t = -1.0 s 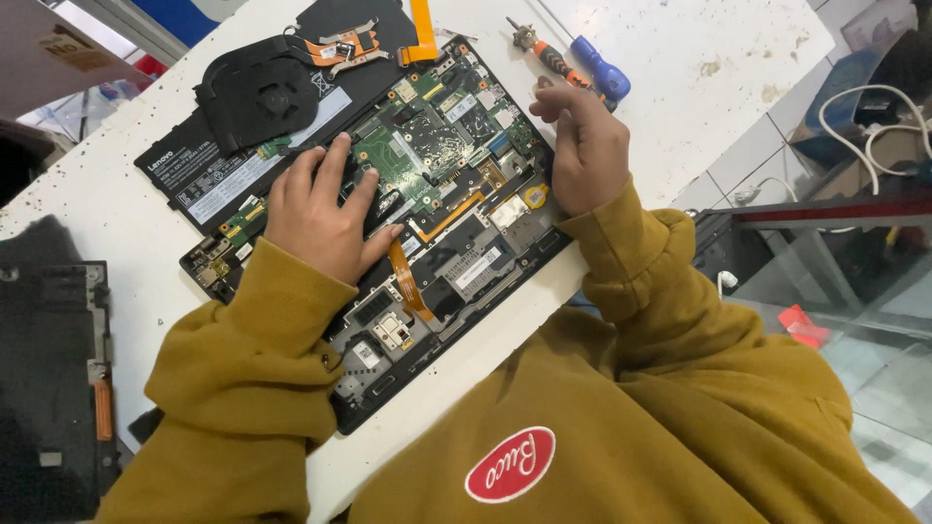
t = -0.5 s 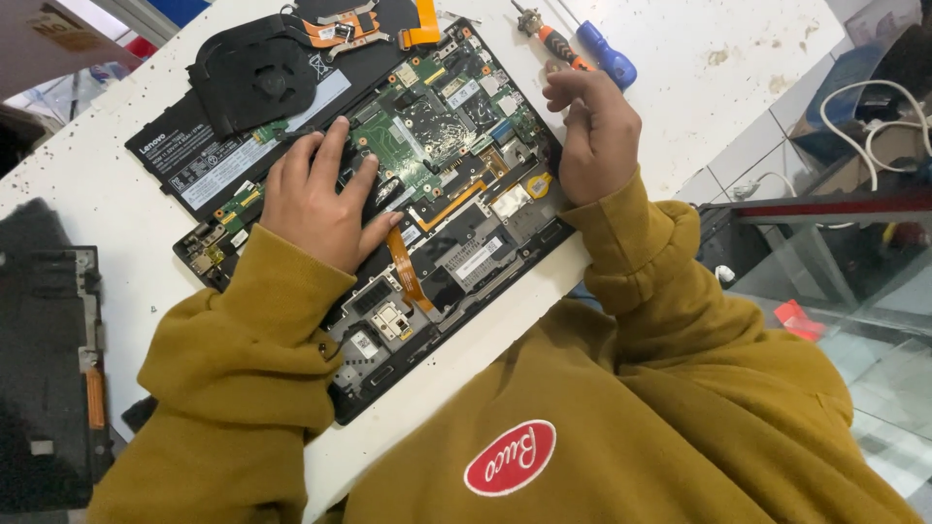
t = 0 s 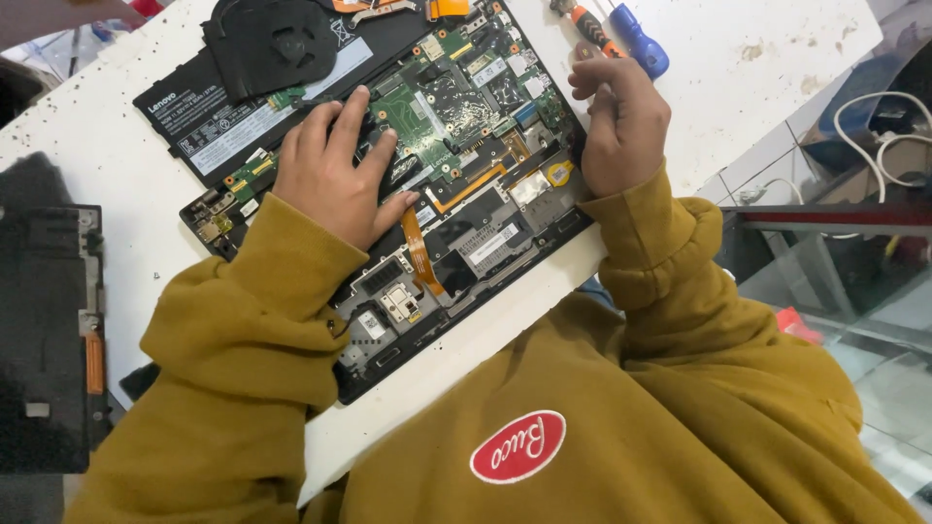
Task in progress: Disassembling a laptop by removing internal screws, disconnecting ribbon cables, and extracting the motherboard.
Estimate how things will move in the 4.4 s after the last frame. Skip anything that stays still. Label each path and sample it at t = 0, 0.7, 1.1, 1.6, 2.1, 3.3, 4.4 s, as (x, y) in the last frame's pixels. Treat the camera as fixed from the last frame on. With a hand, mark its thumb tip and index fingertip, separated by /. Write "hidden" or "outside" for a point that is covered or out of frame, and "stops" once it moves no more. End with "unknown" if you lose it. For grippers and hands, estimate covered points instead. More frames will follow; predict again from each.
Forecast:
left hand: (412, 191)/(387, 137) (416, 195)/(389, 140) (424, 203)/(396, 157) (422, 196)/(397, 152) (422, 198)/(398, 149) (420, 200)/(398, 153) (411, 188)/(383, 139)
right hand: (610, 100)/(577, 79) (602, 93)/(568, 81) (593, 95)/(559, 88) (593, 103)/(560, 87) (589, 98)/(558, 84) (586, 96)/(553, 87) (583, 94)/(558, 79)

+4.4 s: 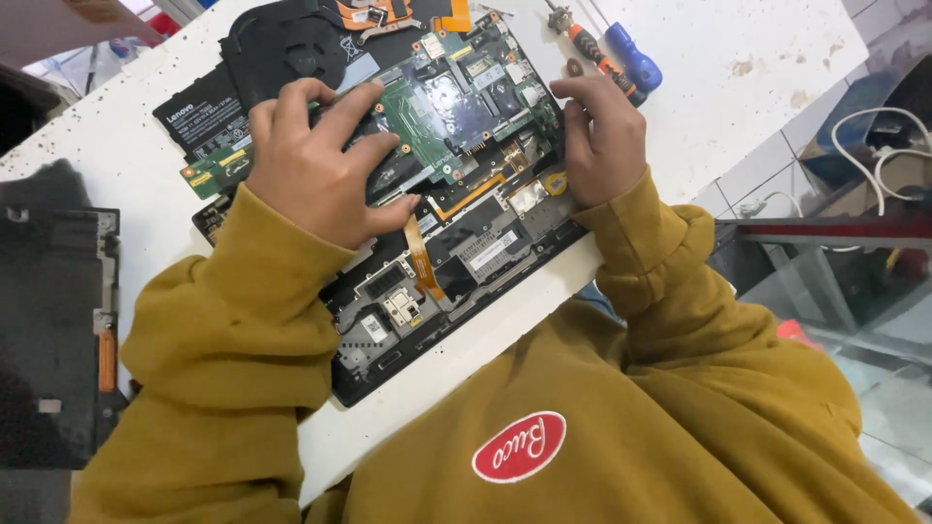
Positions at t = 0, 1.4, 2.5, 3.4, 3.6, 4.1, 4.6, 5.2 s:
green laptop motherboard: (400, 118) (307, 219) (372, 171) stops
left hand: (413, 192)/(386, 145) (300, 315)/(272, 259) (380, 234)/(347, 195) (384, 231)/(353, 188) (382, 231)/(351, 190) (376, 234)/(347, 192) (383, 239)/(354, 197) (384, 239)/(354, 199)
right hand: (578, 104)/(554, 90) (433, 85)/(404, 80) (415, 38)/(410, 51) (421, 33)/(405, 41) (417, 41)/(405, 38) (414, 49)/(405, 41) stops

